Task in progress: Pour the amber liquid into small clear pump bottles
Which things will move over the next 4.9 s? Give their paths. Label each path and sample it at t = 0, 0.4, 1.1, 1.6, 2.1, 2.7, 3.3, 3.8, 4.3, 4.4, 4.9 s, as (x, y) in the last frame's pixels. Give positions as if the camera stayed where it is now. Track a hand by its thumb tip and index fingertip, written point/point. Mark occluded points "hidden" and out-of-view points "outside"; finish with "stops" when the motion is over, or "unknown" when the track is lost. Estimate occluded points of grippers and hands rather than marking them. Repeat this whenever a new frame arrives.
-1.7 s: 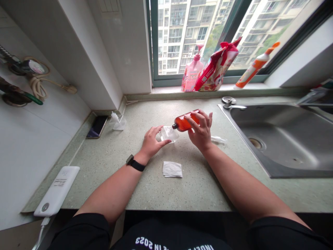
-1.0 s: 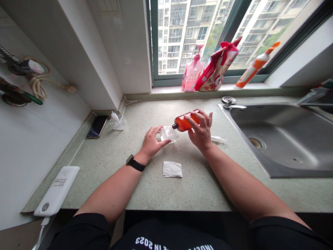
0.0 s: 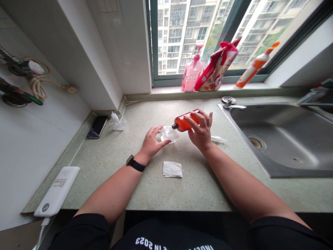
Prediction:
small clear square bottle: (168, 135) (168, 135) (167, 133) (167, 132) (159, 125) (158, 125) (161, 127) (168, 133) (164, 129) (166, 130) (172, 140)
folded white tissue: (172, 169) (172, 169) (172, 169) (172, 169) (172, 169) (174, 171) (183, 130) (177, 138) (183, 130) (186, 129) (180, 132)
left hand: (172, 141)/(164, 127) (172, 142)/(164, 127) (171, 139)/(162, 125) (169, 138)/(161, 126) (161, 129)/(150, 120) (160, 128)/(149, 120) (161, 130)/(153, 121) (165, 135)/(162, 126) (163, 132)/(156, 123) (165, 135)/(158, 124) (175, 150)/(171, 132)
right hand: (191, 125)/(183, 116) (191, 125)/(183, 116) (187, 127)/(186, 113) (182, 128)/(191, 115) (197, 119)/(211, 105) (172, 166)/(172, 166) (185, 129)/(185, 128) (176, 137)/(178, 136) (186, 130)/(186, 130) (189, 127)/(189, 127) (183, 136)/(179, 136)

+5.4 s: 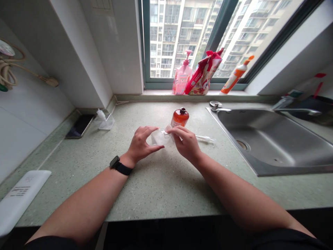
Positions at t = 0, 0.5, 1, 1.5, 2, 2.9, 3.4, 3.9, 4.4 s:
small clear square bottle: (160, 138) (159, 137) (159, 137) (158, 139) (158, 138) (151, 127) (153, 127) (157, 129) (158, 130)
folded white tissue: (169, 131) (167, 134) (167, 134) (168, 133) (168, 133) (161, 160) stops
left hand: (164, 147)/(160, 129) (162, 144)/(158, 128) (163, 145)/(160, 128) (165, 147)/(161, 130) (165, 147)/(160, 129) (155, 133)/(145, 120) (156, 133)/(145, 120) (159, 135)/(149, 123) (160, 137)/(150, 124)
right hand: (173, 133)/(165, 134) (169, 137)/(165, 133) (171, 136)/(165, 133) (171, 135)/(164, 142) (173, 135)/(166, 134) (163, 155)/(159, 150) (162, 152)/(162, 153) (203, 131)/(205, 129) (204, 139)/(204, 135)

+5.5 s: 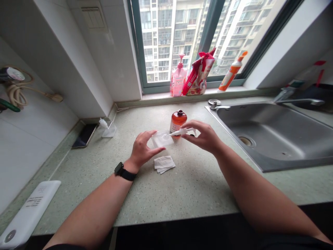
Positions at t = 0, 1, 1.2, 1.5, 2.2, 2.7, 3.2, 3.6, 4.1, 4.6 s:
small clear square bottle: (162, 140) (168, 144) (168, 144) (164, 139) (166, 140) (168, 143) (170, 145) (182, 133) (208, 118) (201, 119)
white pump head with tube: (183, 132) (173, 132) (172, 132) (168, 128) (174, 132) (173, 140) (173, 140) (193, 120) (215, 110) (207, 111)
left hand: (166, 149)/(157, 133) (169, 152)/(163, 136) (169, 152)/(162, 136) (165, 147)/(157, 133) (165, 150)/(159, 133) (167, 152)/(163, 135) (170, 155)/(161, 139) (164, 147)/(157, 131) (159, 141)/(154, 132) (159, 140)/(155, 133)
right hand: (180, 135)/(181, 130) (171, 140)/(169, 131) (172, 140)/(170, 129) (179, 134)/(179, 122) (175, 141)/(171, 129) (170, 146)/(165, 137) (168, 146)/(170, 141) (190, 127)/(184, 122) (211, 110)/(210, 109) (204, 111)/(203, 111)

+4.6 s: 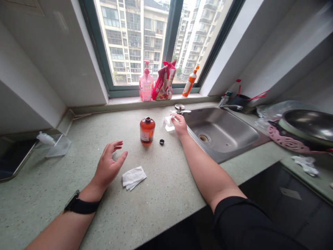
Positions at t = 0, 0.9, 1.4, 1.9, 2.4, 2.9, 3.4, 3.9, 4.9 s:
small clear pump bottle: (55, 145) (55, 145) (56, 145) (116, 147) (128, 154) stops
left hand: (127, 152)/(123, 143) (74, 139)/(47, 130) (65, 145)/(44, 146) (121, 153)/(111, 140) (130, 157)/(129, 146) (130, 158)/(130, 144) stops
right hand: (171, 117)/(171, 116) (141, 156)/(138, 158) (142, 153)/(141, 155) (138, 153)/(138, 148) (134, 152)/(147, 156) (136, 154)/(139, 150) (134, 163)/(132, 148) (137, 157)/(134, 148) (138, 159)/(137, 144)

